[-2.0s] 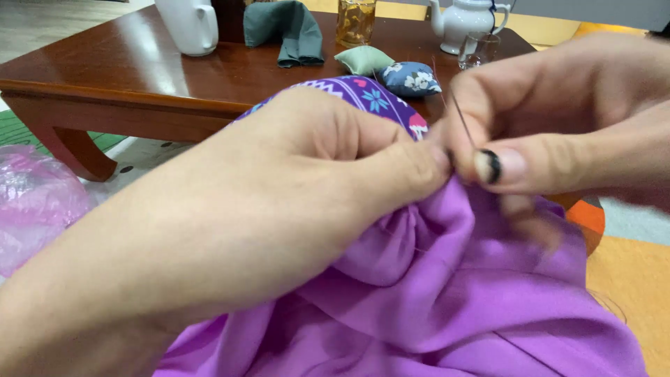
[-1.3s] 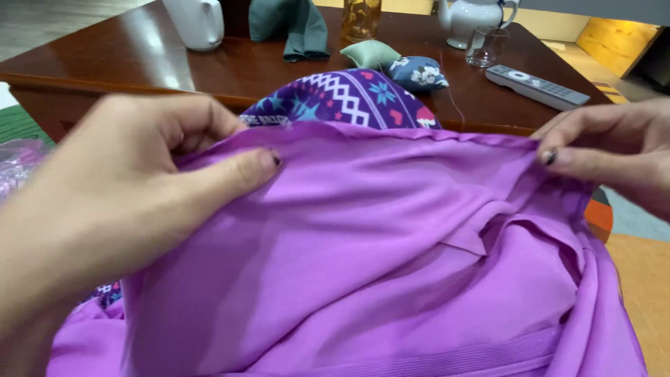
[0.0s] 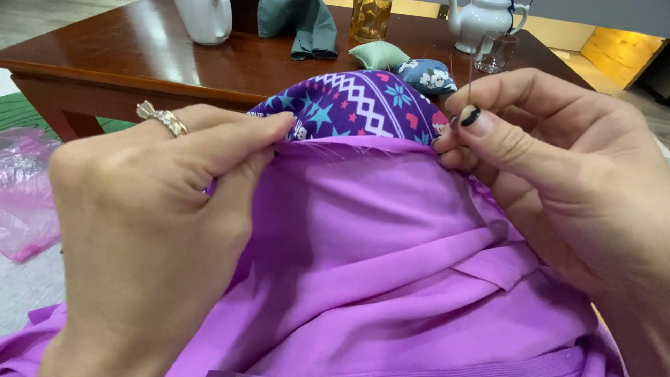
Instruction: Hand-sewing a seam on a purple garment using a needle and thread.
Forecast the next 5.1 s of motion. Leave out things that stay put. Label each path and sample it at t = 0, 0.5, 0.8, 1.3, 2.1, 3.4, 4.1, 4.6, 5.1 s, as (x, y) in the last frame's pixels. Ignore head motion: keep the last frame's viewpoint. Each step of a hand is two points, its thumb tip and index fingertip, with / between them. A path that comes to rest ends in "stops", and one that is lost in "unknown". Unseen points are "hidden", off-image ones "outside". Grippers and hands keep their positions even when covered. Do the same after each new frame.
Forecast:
purple garment: (377, 267) (375, 277) (363, 269) (347, 278) (320, 279) (369, 283) (357, 286) (390, 275) (422, 265)
sewing needle with thread: (470, 84) (419, 119) (388, 140) (321, 169) (304, 169) (410, 156) (361, 169) (423, 139) (489, 107)
left hand: (261, 129)/(289, 120) (255, 165)/(276, 148) (227, 138)/(257, 132) (261, 153)/(258, 131) (249, 144)/(260, 138) (325, 166)/(317, 173) (313, 175)/(313, 182) (334, 193)/(343, 188) (337, 149)/(354, 139)
right hand: (470, 125)/(461, 104) (422, 142)/(421, 116) (402, 153)/(416, 125) (361, 180)/(418, 138) (338, 181)/(392, 148) (446, 152)/(430, 137) (379, 159)/(365, 155) (385, 148)/(387, 154) (535, 102)/(598, 118)

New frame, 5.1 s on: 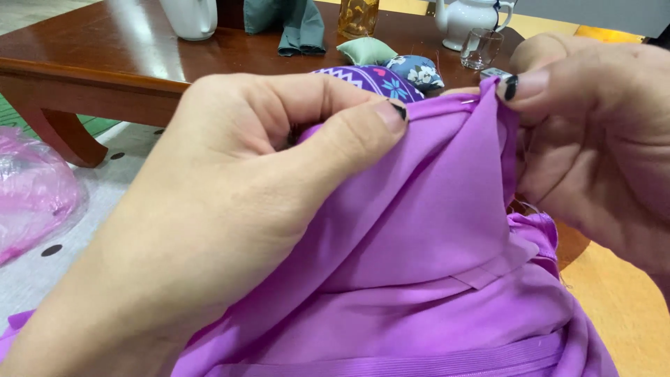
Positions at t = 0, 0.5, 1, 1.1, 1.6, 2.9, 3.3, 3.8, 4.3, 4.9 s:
purple garment: (408, 262) (406, 258) (397, 247) (396, 246) (393, 243) (398, 243) (442, 258) (423, 241) (432, 259) (447, 273)
sewing needle with thread: (473, 102) (474, 110) (474, 117) (475, 117) hidden (477, 96) hidden hidden hidden hidden
left hand: (321, 145)/(337, 135) (300, 128)/(327, 114) (291, 104)/(318, 96) (287, 96)/(316, 91) (328, 102)/(333, 90) (391, 100)/(365, 94) (397, 112)/(400, 107) (355, 126)/(361, 116) (359, 131)/(368, 119) (343, 139)/(353, 124)
right hand: (518, 97)/(579, 112) (538, 171)/(546, 109) (511, 108)/(557, 126) (513, 106)/(548, 119) (531, 103)/(570, 107) (531, 96)/(577, 127) (507, 83)/(560, 89) (555, 80)/(615, 114) (523, 92)/(565, 102) (532, 91)/(555, 125)

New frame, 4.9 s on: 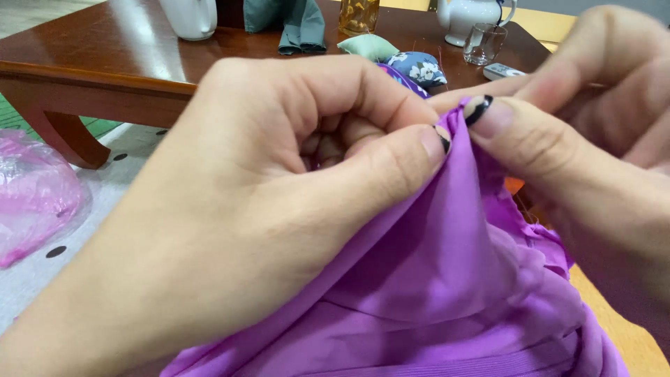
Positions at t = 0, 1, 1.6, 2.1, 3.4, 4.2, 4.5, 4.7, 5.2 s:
purple garment: (445, 278) (427, 260) (411, 243) (399, 242) (394, 242) (385, 241) (382, 240) (432, 265) (406, 249)
sewing needle with thread: hidden hidden hidden (457, 103) (465, 109) (456, 85) (477, 79) hidden hidden
left hand: (336, 140)/(347, 124) (291, 115)/(310, 92) (324, 126)/(343, 100) (286, 92)/(333, 77) (323, 82)/(348, 97) (384, 89)/(392, 91) (357, 80)/(373, 114) (402, 113)/(413, 142) (371, 114)/(387, 146)
right hand: (533, 88)/(557, 123) (508, 94)/(533, 123) (518, 85)/(522, 105) (513, 87)/(532, 113) (517, 106)/(537, 137) (516, 73)/(485, 84) (546, 64)/(566, 95) (522, 71)/(558, 93) (517, 83)/(529, 114)

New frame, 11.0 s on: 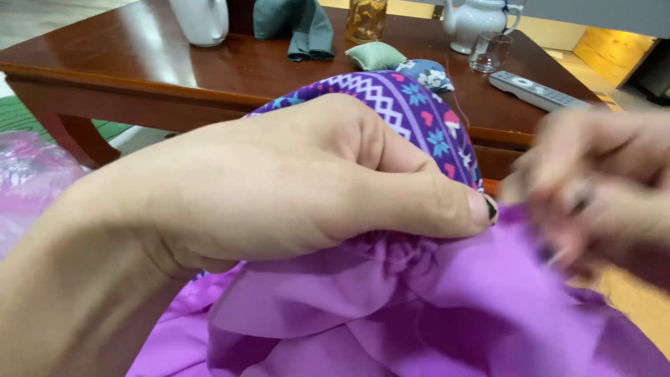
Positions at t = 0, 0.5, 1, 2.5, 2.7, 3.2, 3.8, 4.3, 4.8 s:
purple garment: (408, 304) (558, 265) (388, 301) (345, 316) (329, 317) (362, 309) (379, 311) (350, 312) (338, 321)
sewing needle with thread: hidden hidden hidden (331, 198) (366, 198) (451, 199) (416, 194) (389, 189) hidden
left hand: (403, 222)/(388, 255) (366, 154)/(372, 172) (305, 208)/(318, 183) (244, 171)/(260, 173) (233, 166)/(255, 168) (274, 196)/(296, 194) (335, 201)/(321, 199) (303, 175)/(312, 210) (306, 200)/(311, 212)

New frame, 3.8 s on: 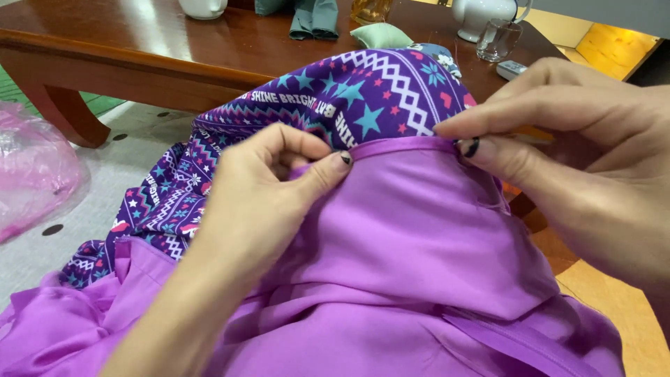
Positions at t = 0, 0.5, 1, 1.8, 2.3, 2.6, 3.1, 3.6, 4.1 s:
purple garment: (387, 272) (360, 269) (346, 280) (432, 259) (439, 260) (431, 261) (406, 251) (405, 235) (400, 238)
sewing needle with thread: (432, 152) (404, 147) hidden hidden (481, 105) (469, 105) hidden hidden hidden
left hand: (345, 163)/(331, 161) (316, 129)/(324, 166) (316, 161)/(319, 174) (318, 155)/(326, 166) (332, 157)/(347, 153) (335, 153)/(354, 143) (317, 103)/(348, 87) (308, 99)/(340, 93) (344, 91)/(345, 78)
right hand: (466, 140)/(446, 121) (441, 138)/(423, 130) (389, 145)/(374, 151) unknown

